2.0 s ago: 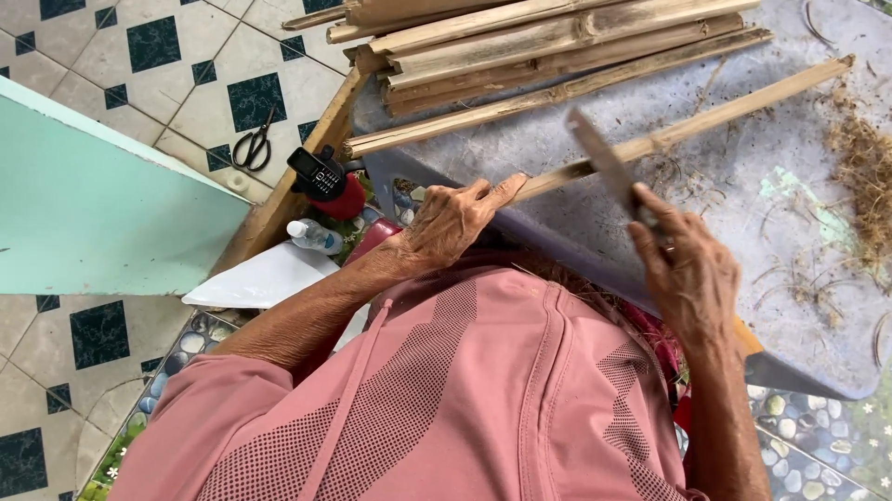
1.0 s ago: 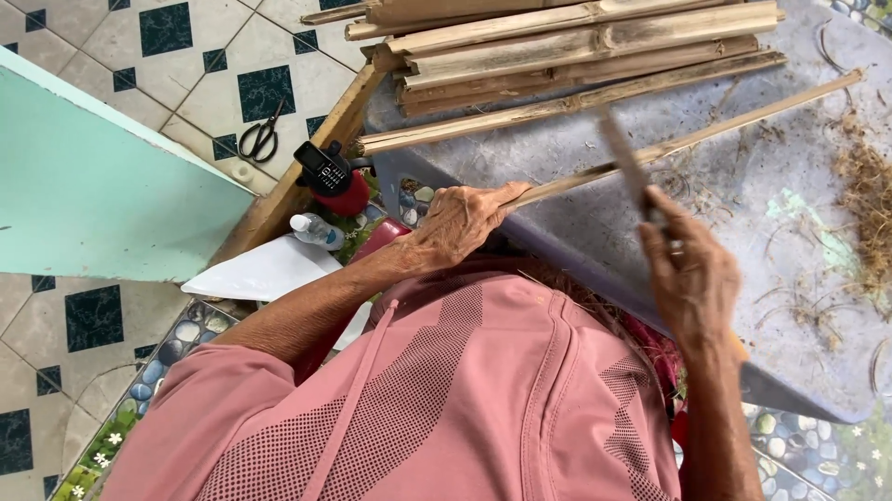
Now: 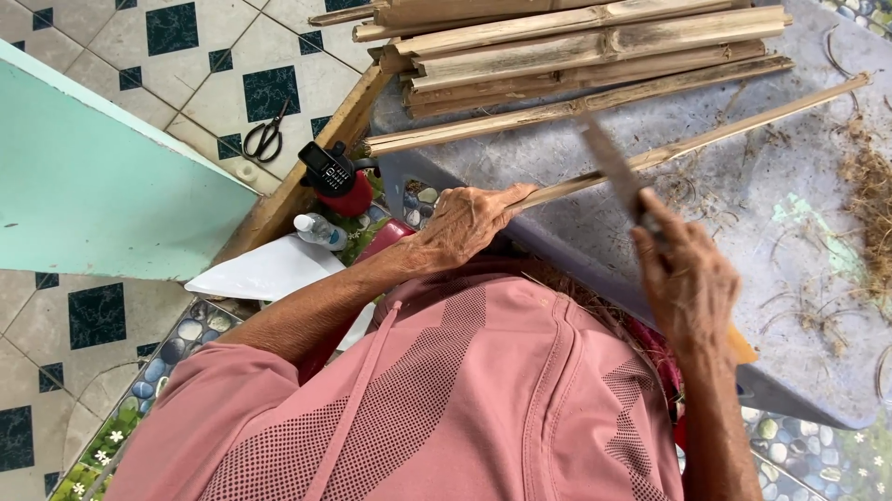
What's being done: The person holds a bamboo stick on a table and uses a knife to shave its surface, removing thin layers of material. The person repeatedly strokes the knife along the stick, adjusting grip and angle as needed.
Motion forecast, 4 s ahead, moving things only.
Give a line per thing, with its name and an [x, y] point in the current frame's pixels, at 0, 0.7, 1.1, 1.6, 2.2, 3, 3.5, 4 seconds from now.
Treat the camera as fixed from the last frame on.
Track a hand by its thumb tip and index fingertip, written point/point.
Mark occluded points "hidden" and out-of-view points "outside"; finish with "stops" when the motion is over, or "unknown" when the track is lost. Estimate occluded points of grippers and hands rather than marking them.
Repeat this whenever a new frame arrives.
knife with orange handle: [627, 188] [618, 191] [652, 177] [707, 164] [597, 210] [619, 204] [645, 191] [674, 186]
right hand: [643, 234]/[655, 199] [634, 237]/[648, 200] [665, 221]/[678, 189] [711, 210]/[730, 178] [609, 247]/[616, 204] [630, 246]/[643, 208] [657, 233]/[670, 199] [679, 223]/[693, 189]

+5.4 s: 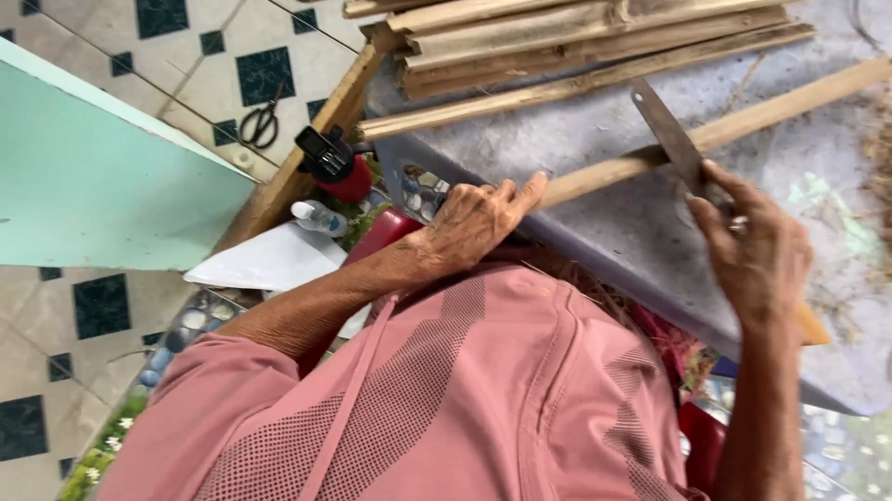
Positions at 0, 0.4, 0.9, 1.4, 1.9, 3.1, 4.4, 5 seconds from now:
knife with orange handle: [689, 161] [640, 181] [673, 167] [690, 160] [669, 175] [698, 163] [736, 161] [813, 148]
right hand: [693, 202]/[711, 163] [665, 228]/[665, 196] [685, 213]/[701, 178] [698, 205]/[715, 166] [686, 226]/[690, 189] [703, 209]/[725, 172] [743, 206]/[767, 175] [815, 184]/[835, 158]

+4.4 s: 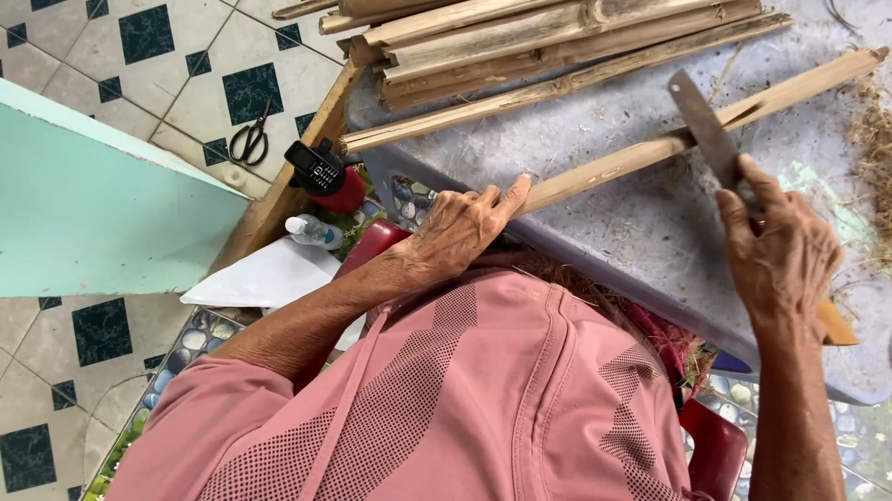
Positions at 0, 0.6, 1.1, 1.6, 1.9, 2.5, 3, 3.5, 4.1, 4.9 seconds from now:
split bamboo stick: [675, 142] [675, 142] [680, 142] [680, 141] [681, 141] [687, 130] [682, 146] [683, 168] stops
knife with orange handle: [721, 154] [796, 137] [830, 131] outside outside [680, 173] [691, 196] [676, 199] [641, 204] [614, 213]
left hand: [479, 205]/[524, 176] [482, 205]/[525, 176] [481, 206]/[526, 175] [488, 208]/[528, 171] [491, 215]/[527, 174] [501, 209]/[528, 180] [518, 222]/[530, 174] [526, 249]/[529, 236] [534, 245]/[546, 265] [535, 237]/[546, 261]
right hand: [730, 198]/[752, 166] [801, 172]/[819, 146] [836, 165]/[853, 137] [891, 129]/outside outside [695, 221]/[707, 185] [699, 240]/[706, 206] [683, 239]/[690, 204] [660, 258]/[669, 224] [634, 263]/[641, 222]

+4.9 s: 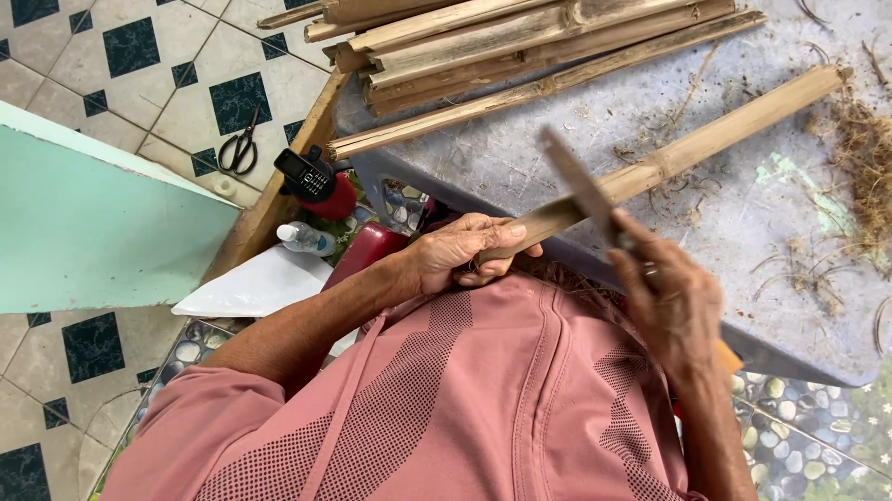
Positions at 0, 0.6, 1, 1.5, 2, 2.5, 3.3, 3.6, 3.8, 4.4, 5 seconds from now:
knife with orange handle: [599, 209] [638, 185] [661, 179] [648, 190] [583, 213] [623, 195] [653, 186] [638, 191] [629, 192] [729, 179] [589, 218]
left hand: [522, 235]/[534, 257] [522, 238]/[533, 259] [523, 236]/[535, 255] [527, 246]/[521, 258] [519, 245]/[504, 241] [519, 241]/[505, 232] [523, 234]/[510, 228] [521, 233]/[511, 230] [522, 235]/[513, 229] [510, 225]/[526, 193] [500, 230]/[515, 192]
right hand: [620, 257]/[625, 217] [659, 233]/[665, 205] [681, 224]/[691, 195] [665, 237]/[676, 207] [599, 257]/[605, 212] [637, 242]/[651, 205] [661, 232]/[683, 197] [662, 233]/[662, 197] [648, 248]/[656, 207] [727, 221]/[749, 190] [603, 267]/[615, 218]

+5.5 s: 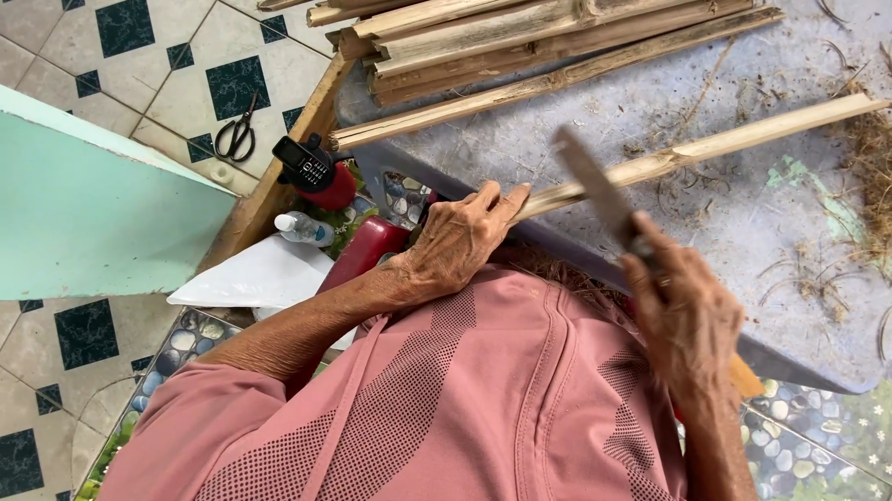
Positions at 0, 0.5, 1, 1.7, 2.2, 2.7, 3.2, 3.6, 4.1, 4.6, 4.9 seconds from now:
split bamboo stick: [672, 157] [670, 157] [684, 152] [687, 154] [682, 155] [678, 155] [687, 148] [677, 152] [689, 142] [690, 141] [678, 151]
knife with orange handle: [613, 210] [705, 182] [686, 189] [679, 183] [697, 187] [636, 195] [673, 166] [652, 172] [668, 157] [672, 163] [706, 172]
left hand: [502, 212]/[523, 182] [504, 214]/[524, 182] [493, 202]/[527, 171] [518, 225]/[529, 193] [518, 221]/[527, 197] [516, 222]/[524, 198] [517, 219]/[512, 214] [515, 219]/[508, 219] [519, 219]/[512, 215] [514, 214]/[516, 203] [515, 219]/[525, 192]
right hand: [638, 264]/[651, 221] [709, 236]/[736, 210] [690, 241]/[715, 206] [688, 234]/[710, 202] [706, 238]/[727, 209] [652, 247]/[671, 206] [680, 216]/[701, 184] [655, 218]/[676, 180] [683, 204]/[697, 178] [685, 214]/[704, 181] [708, 217]/[731, 185]

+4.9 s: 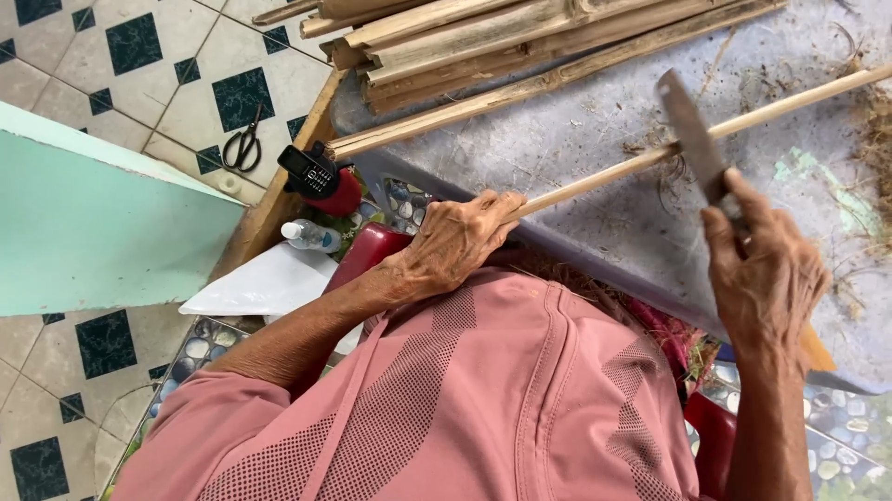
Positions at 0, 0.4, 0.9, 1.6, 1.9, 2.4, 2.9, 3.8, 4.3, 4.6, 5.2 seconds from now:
knife with orange handle: [708, 167] [669, 197] [675, 183] [611, 207] [667, 175] [648, 174] [645, 178] [649, 178] [636, 175] [625, 190] [601, 203]
left hand: [513, 222]/[521, 194] [503, 212]/[528, 187] [499, 207]/[526, 183] [516, 223]/[528, 190] [517, 225]/[529, 193] [518, 226]/[530, 193] [519, 228]/[531, 195] [516, 224]/[522, 199] [519, 218]/[502, 227] [518, 216]/[500, 227] [517, 214]/[515, 212]
right hand: [712, 214]/[735, 180] [683, 248]/[703, 201] [693, 239]/[712, 191] [632, 260]/[640, 210] [677, 223]/[697, 184] [658, 222]/[679, 179] [670, 224]/[677, 189] [667, 232]/[678, 197] [659, 228]/[666, 189] [646, 238]/[655, 199] [620, 250]/[624, 206]

